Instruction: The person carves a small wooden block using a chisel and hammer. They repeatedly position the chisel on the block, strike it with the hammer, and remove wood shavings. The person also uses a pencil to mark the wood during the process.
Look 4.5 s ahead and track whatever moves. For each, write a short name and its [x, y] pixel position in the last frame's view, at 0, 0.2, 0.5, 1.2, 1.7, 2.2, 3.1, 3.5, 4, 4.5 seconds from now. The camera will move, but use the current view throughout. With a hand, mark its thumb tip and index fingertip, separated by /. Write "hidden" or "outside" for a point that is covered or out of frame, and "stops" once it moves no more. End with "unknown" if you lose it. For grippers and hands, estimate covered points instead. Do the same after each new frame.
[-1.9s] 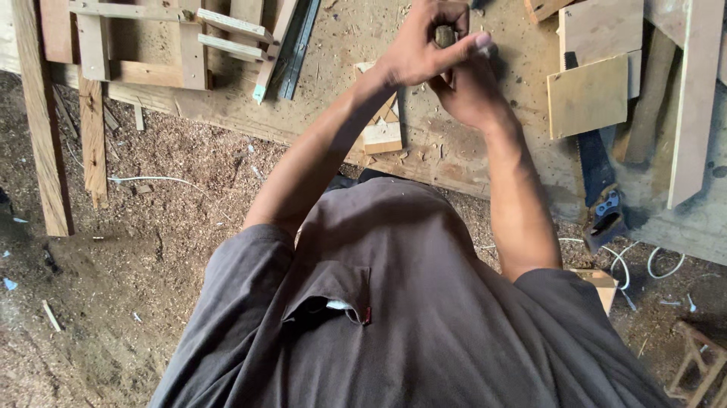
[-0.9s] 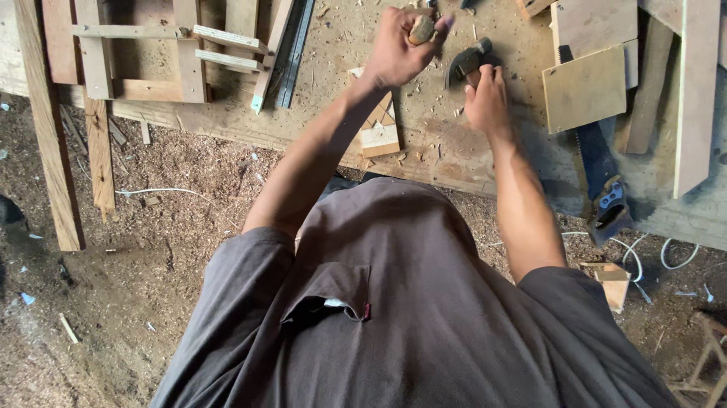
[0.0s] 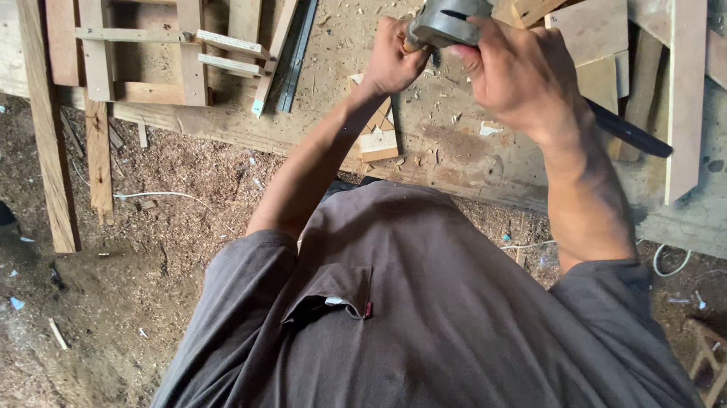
wooden-handled chisel: [408, 44] [409, 39] [408, 38] [406, 47] [410, 46] [403, 41] [376, 49] [382, 47] [429, 111] [433, 117]
claw hammer: [523, 74] [537, 57] [506, 64] [509, 41] [500, 46] [490, 54] [510, 90] [509, 92] [488, 125] [486, 136]
left hand: [425, 44]/[427, 47] [427, 37]/[422, 42] [431, 33]/[426, 38] [427, 39]/[419, 59] [425, 39]/[422, 42] [426, 36]/[426, 46] outside/[356, 16] [386, 1]/[385, 19] [457, 130]/[465, 92] [403, 136]/[356, 95]
right hand: [462, 42]/[469, 28] [490, 37]/[491, 23] [463, 38]/[472, 6] [482, 29]/[481, 7] [468, 31]/[474, 17] [467, 53]/[480, 58] [491, 69]/[495, 84] [490, 74]/[492, 87] [460, 112]/[468, 97] [458, 125]/[470, 115]

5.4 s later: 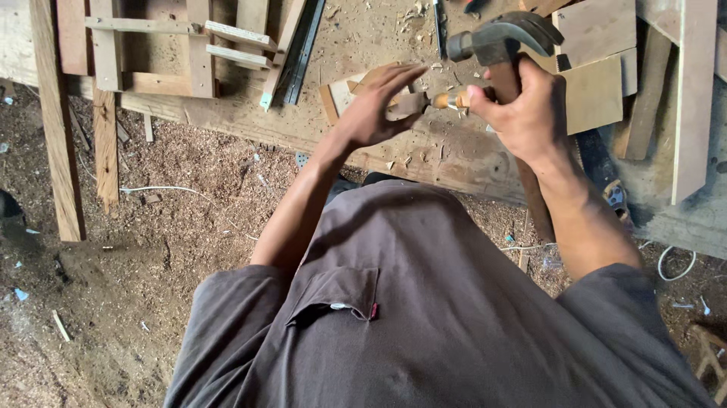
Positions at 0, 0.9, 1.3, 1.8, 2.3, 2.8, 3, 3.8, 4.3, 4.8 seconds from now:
wooden-handled chisel: [437, 101] [344, 84] [338, 76] [365, 72] [358, 66] [362, 66] [369, 64] [387, 68] [387, 67] [391, 89]
claw hammer: [515, 108] [504, 102] [505, 107] [504, 99] [487, 81] [487, 83] [482, 83] [463, 68] [451, 91] [463, 80]
small wooden block with crisscross pattern: [354, 96] [389, 87] stops
left hand: [414, 117]/[418, 68] [353, 58]/[364, 84] [343, 47]/[356, 74] [376, 45]/[380, 73] [365, 37]/[375, 65] [370, 37]/[379, 63] [377, 37]/[386, 61] [404, 65]/[398, 47] [402, 58]/[398, 53] [405, 68]/[405, 71]
right hand: [470, 90]/[492, 79] [480, 54]/[478, 69] [482, 58]/[480, 75] [471, 62]/[471, 74] [451, 74]/[472, 85] [452, 79]/[468, 94] [448, 77]/[467, 89] [438, 83]/[447, 54] [434, 94]/[443, 83] [441, 82]/[453, 72]

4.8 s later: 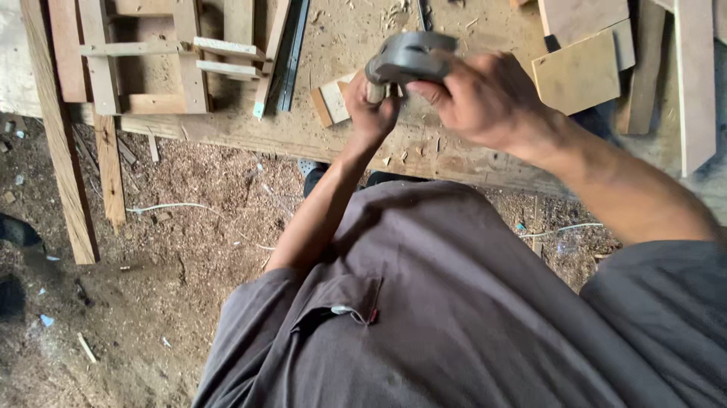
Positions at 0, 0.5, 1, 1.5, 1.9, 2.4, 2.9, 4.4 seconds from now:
wooden-handled chisel: [376, 91] [331, 99] [344, 111] [374, 49] [363, 43] [317, 42] [295, 39] [319, 61]
claw hammer: [441, 75] [494, 68] [484, 96] [477, 105] stops
small wooden block with crisscross pattern: [338, 99] [338, 99] [338, 99] [353, 86] [356, 84] [357, 72] [354, 72] [344, 47]
left hand: [388, 68]/[389, 71] [310, 68]/[326, 91] [353, 83]/[346, 109] [382, 37]/[382, 44] [371, 29]/[368, 45] [327, 13]/[339, 23] [302, 8]/[316, 20] [323, 33]/[337, 58]
right hand: [420, 79]/[432, 68] [468, 60]/[479, 68] [454, 81]/[469, 65] [389, 110]/[384, 95] [388, 107]/[388, 97] [392, 99]/[399, 74] [400, 92]/[400, 80] [388, 99]/[386, 86]

